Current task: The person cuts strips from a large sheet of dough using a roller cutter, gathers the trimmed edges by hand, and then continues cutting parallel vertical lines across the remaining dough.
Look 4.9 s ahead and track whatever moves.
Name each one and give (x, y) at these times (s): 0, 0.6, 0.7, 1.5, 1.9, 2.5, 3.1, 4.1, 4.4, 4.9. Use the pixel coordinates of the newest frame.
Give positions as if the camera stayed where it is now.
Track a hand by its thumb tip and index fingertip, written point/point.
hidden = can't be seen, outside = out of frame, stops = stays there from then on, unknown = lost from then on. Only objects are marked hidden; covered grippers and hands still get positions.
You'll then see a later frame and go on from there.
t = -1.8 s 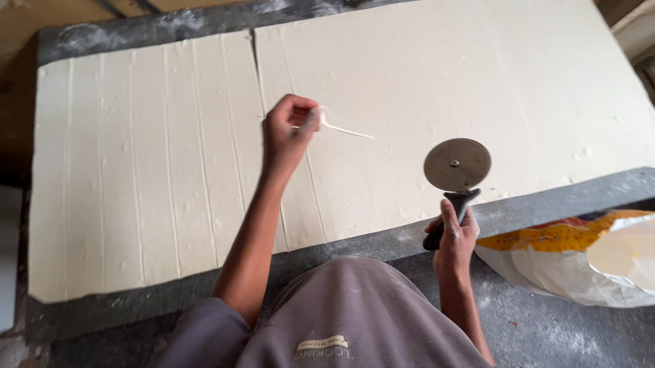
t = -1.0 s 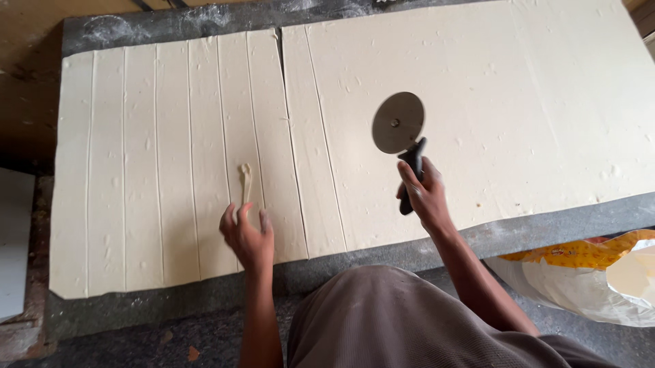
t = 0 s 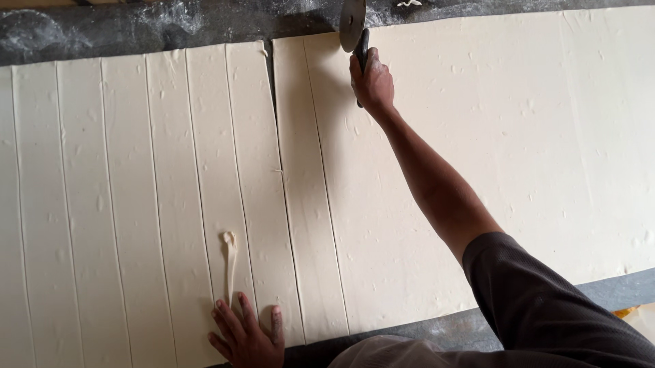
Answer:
roller cutter with black handle: (358, 43) (364, 67) (369, 85) (395, 234) (408, 318) (411, 179) (380, 37) (424, 235) (449, 331) (457, 200)
left hand: (277, 308)/(240, 294) (311, 275)/(278, 248) (312, 276)/(277, 249) (311, 272)/(278, 245) (310, 271)/(277, 244) (349, 265)/(331, 233) (348, 262)/(329, 233) (324, 305)/(300, 274) (327, 304)/(304, 274) (367, 256)/(341, 224)
right hand: (354, 57)/(365, 63) (359, 90)/(372, 86) (362, 107)/(374, 105) (389, 256)/(399, 253) (406, 347)/(418, 336) (404, 201)/(410, 205) (377, 55)/(389, 51) (419, 258)/(434, 250) (442, 356)/(454, 345) (447, 222)/(453, 225)

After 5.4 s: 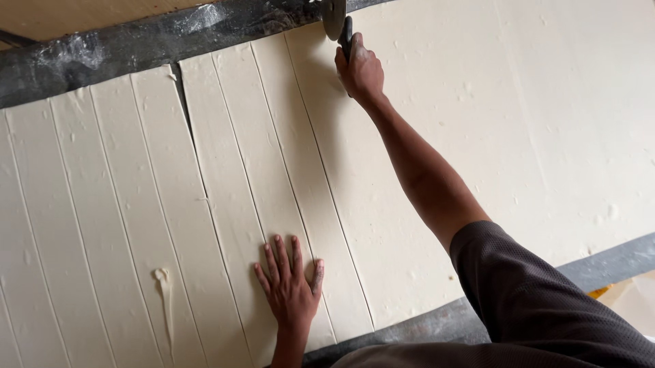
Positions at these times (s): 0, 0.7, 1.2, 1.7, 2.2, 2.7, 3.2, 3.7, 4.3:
roller cutter with black handle: (341, 31) (382, 156) (425, 279) (450, 301) (399, 55) (385, 36) (427, 141) (462, 264) (472, 218)
left hand: (320, 263)/(293, 237) (319, 291)/(293, 260) (320, 329)/(298, 297) (325, 322)/(300, 293) (336, 279)/(302, 257) (340, 279)/(305, 257) (361, 307)/(330, 278) (366, 326)/(338, 296) (383, 276)/(355, 249)
right hand: (339, 49)/(351, 47) (380, 178)/(394, 169) (420, 304)/(438, 290) (446, 328)/(451, 322) (394, 76)/(404, 80) (383, 46)/(392, 43) (424, 163)/(434, 161) (459, 289)/(471, 278) (469, 244)/(475, 243)

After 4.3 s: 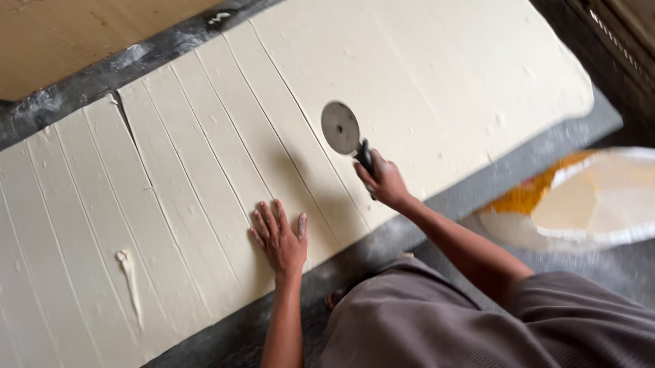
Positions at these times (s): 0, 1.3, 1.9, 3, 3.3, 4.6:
roller cutter with black handle: (353, 144) (329, 69) (366, 129) (424, 212) (415, 180) (389, 85)
left hand: (303, 217)/(274, 200) (300, 219)/(272, 205) (312, 263)/(284, 248) (315, 265)/(286, 248) (314, 263)/(286, 248) (327, 192)/(298, 179)
right hand: (356, 166)/(365, 166) (332, 88)/(342, 83) (369, 148)/(379, 140) (428, 232)/(440, 229) (420, 202)/(430, 204) (390, 100)/(397, 109)

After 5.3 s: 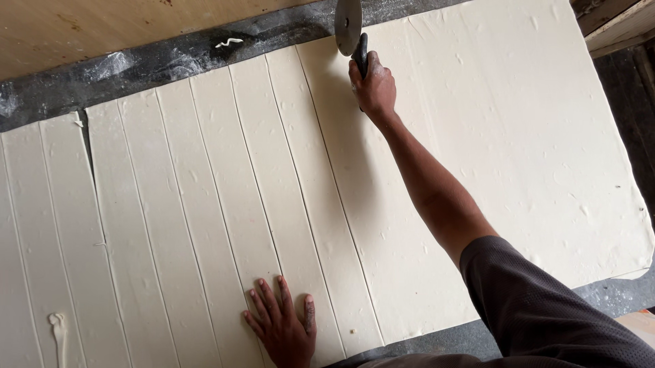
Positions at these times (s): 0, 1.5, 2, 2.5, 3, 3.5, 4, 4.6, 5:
roller cutter with black handle: (354, 43) (411, 216) (440, 311) (474, 361) (454, 350) (429, 340) (406, 344) (423, 338) (431, 328)
left hand: (309, 297)/(278, 278) (309, 302)/(280, 278) (310, 303)/(279, 278) (308, 302)/(279, 277) (305, 323)/(277, 294) outside outside outside outside
right hand: (351, 62)/(363, 69) (413, 236)/(420, 235) (438, 339)/(450, 332) outside outside (425, 367)/(427, 362) outside/(406, 367) (416, 362)/(417, 358) (423, 350)/(425, 348)

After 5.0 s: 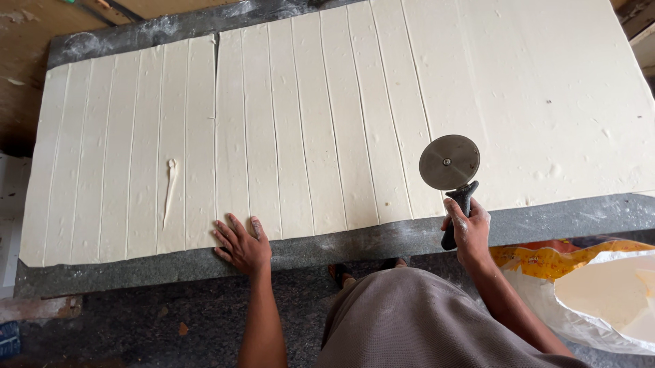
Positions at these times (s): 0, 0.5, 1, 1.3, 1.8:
roller cutter with black handle: (454, 185) (477, 182) (489, 116) (473, 16) outside
left hand: (255, 220)/(227, 213) (328, 193)/(302, 179) (392, 157)/(370, 138) (396, 152)/(373, 134) (396, 150)/(371, 136)
right hand: (446, 201)/(448, 207) (469, 195)/(468, 201) (486, 126)/(489, 142) (468, 27)/(476, 40) (454, 1)/(461, 8)

